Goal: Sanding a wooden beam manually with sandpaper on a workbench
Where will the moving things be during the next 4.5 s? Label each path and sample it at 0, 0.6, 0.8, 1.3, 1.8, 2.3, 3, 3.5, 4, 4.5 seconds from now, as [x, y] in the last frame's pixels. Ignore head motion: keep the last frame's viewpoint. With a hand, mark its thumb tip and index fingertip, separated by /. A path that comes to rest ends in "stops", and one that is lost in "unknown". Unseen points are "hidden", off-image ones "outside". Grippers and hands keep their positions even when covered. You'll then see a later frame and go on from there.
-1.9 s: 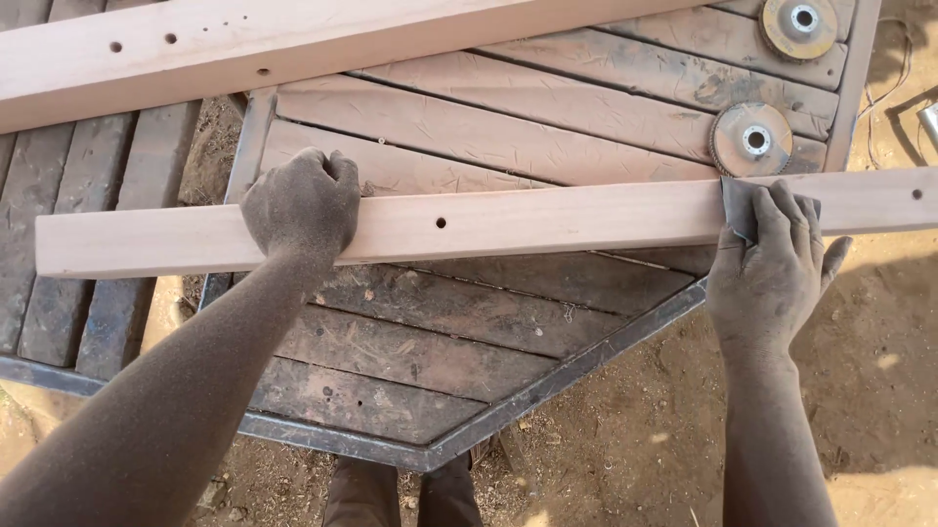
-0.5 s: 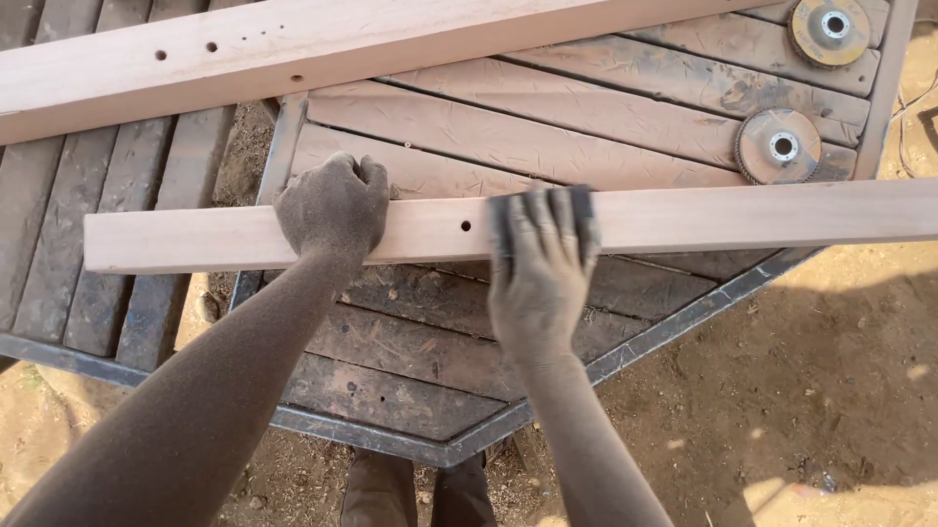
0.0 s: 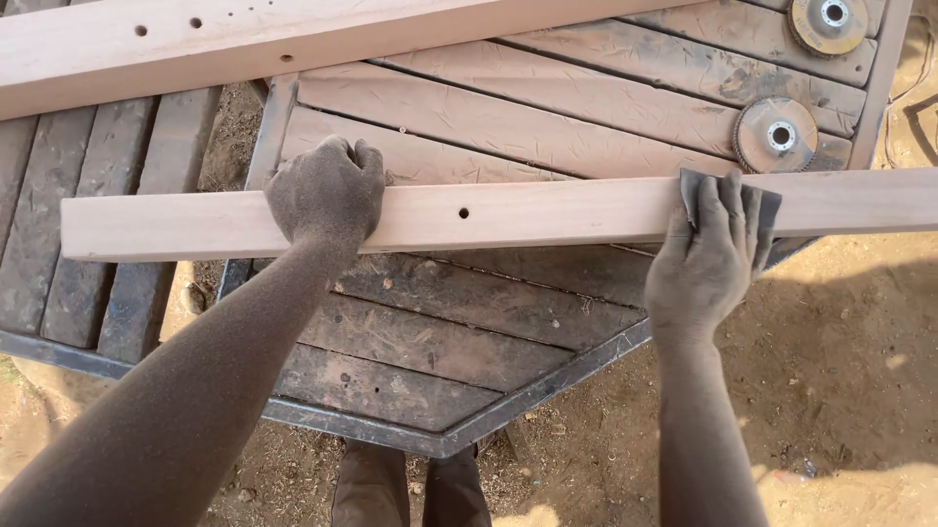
dark gray sandpaper piece: [728, 203] [713, 217] [531, 218] [740, 207] [685, 207] [467, 200] [552, 182] [791, 182] [465, 251] [792, 226]
right hand: [679, 206]/[704, 178] [653, 219]/[681, 191] [484, 238]/[506, 199] [679, 213]/[706, 186] [637, 222]/[655, 191] [435, 215]/[447, 186] [501, 189]/[513, 181] [735, 194]/[754, 165] [446, 287]/[445, 237] [747, 225]/[779, 201]

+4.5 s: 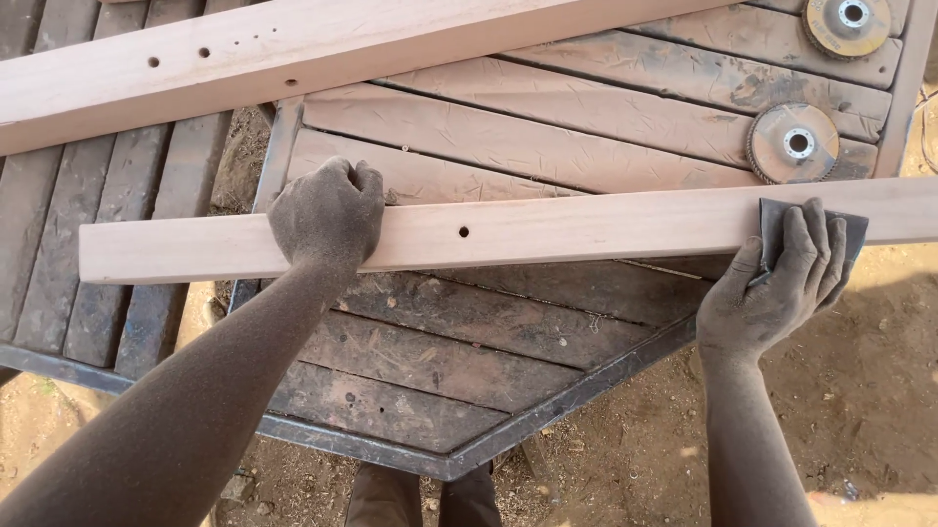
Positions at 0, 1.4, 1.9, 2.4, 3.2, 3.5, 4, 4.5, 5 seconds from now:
dark gray sandpaper piece: [811, 236] [820, 230] outside [896, 219] [904, 216] outside [929, 190] [877, 181] [835, 174]
long narrow wooden beam with drilled holes: [542, 230] [544, 228] [547, 235] [558, 216] [604, 225] [595, 230] [598, 226] [580, 231] [573, 224]
left hand: [360, 164]/[354, 195] [676, 182]/[628, 185] [690, 158]/[653, 180] [688, 162]/[643, 187] [696, 169]/[652, 204] [696, 173]/[655, 206] [701, 171]/[657, 205] [699, 169]/[656, 204] [677, 155]/[637, 189]
right hand: [761, 235]/[796, 209] [760, 228]/[799, 203] outside [844, 252]/[859, 215] [868, 242]/[893, 199] outside [879, 215]/[893, 179] [839, 179]/[826, 179] [797, 182]/[799, 170]

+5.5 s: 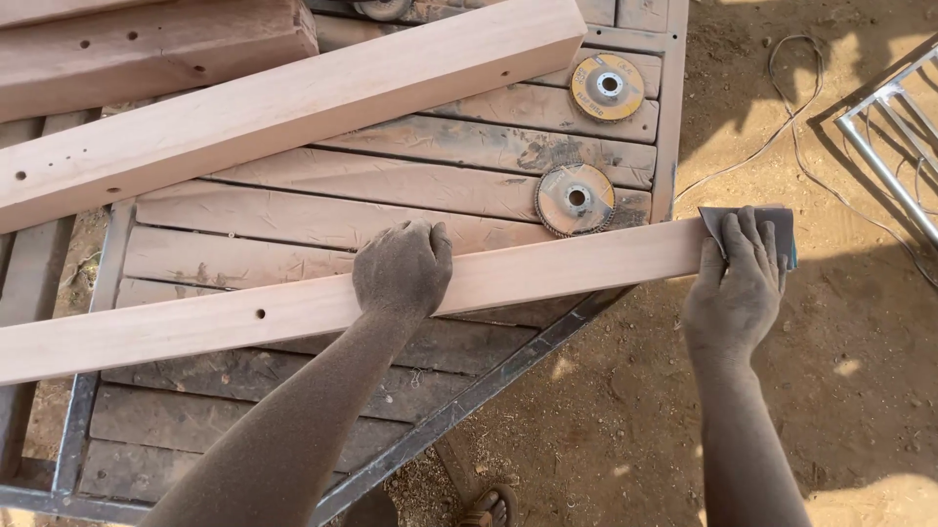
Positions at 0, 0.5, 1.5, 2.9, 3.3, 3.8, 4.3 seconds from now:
dark gray sandpaper piece: [749, 237] [784, 234] [592, 290] [764, 260] [634, 249] [531, 266] [419, 279]
long narrow wooden beam with drilled holes: [343, 302] [340, 308] [354, 313] [346, 308] [350, 306] [327, 306] [321, 315]
left hand: [435, 228]/[426, 253] [437, 234]/[423, 258] [444, 240]/[427, 267] [443, 240]/[428, 267] [443, 229]/[423, 260] [442, 222]/[418, 247] [359, 236]/[357, 215]
right hand: [701, 242]/[715, 217] [750, 251]/[760, 226] [567, 316]/[580, 285] [710, 264]/[730, 239] [593, 282]/[599, 252] [506, 293]/[511, 262] [380, 324]/[386, 276]

